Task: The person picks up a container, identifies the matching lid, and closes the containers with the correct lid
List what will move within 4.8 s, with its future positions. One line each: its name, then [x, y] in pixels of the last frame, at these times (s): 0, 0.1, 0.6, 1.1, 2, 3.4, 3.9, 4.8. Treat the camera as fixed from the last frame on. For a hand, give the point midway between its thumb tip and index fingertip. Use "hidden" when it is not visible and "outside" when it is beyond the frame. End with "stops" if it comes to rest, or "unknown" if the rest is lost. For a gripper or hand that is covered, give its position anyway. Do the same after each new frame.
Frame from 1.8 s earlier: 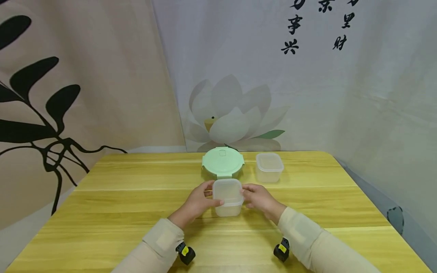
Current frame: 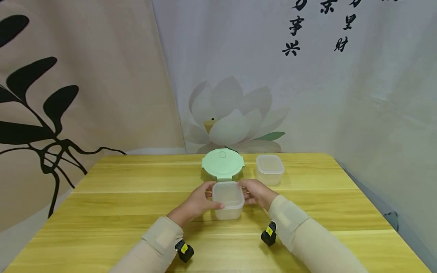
clear square plastic container: [228, 209] [228, 208] [228, 208] [228, 208] [228, 208] [224, 207] [212, 204] [193, 196]
translucent square lid: [228, 194] [228, 195] [228, 194] [228, 194] [228, 194] [223, 192] [212, 190] [192, 182]
left hand: [217, 194] [217, 194] [216, 193] [212, 190] [212, 193] [206, 194] [194, 191] [174, 185]
right hand: [233, 186] [233, 186] [233, 186] [238, 191] [237, 196] [233, 195] [223, 192] [203, 183]

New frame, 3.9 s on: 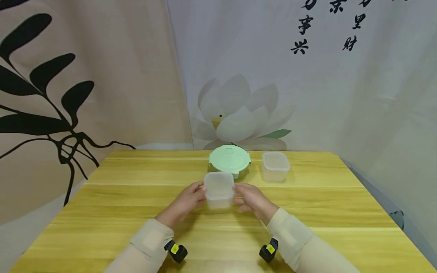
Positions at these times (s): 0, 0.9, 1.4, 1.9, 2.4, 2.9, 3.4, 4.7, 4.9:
clear square plastic container: [219, 198] [201, 190] [195, 184] [191, 179] [187, 174] [182, 171] [179, 169] stops
translucent square lid: [219, 184] [200, 177] [194, 172] [191, 167] [187, 162] [181, 160] stops
left hand: [202, 185] [183, 179] [177, 175] [174, 171] [171, 165] [165, 162] stops
right hand: [229, 186] [210, 177] [204, 173] [201, 168] [197, 164] [190, 162] [187, 160] stops

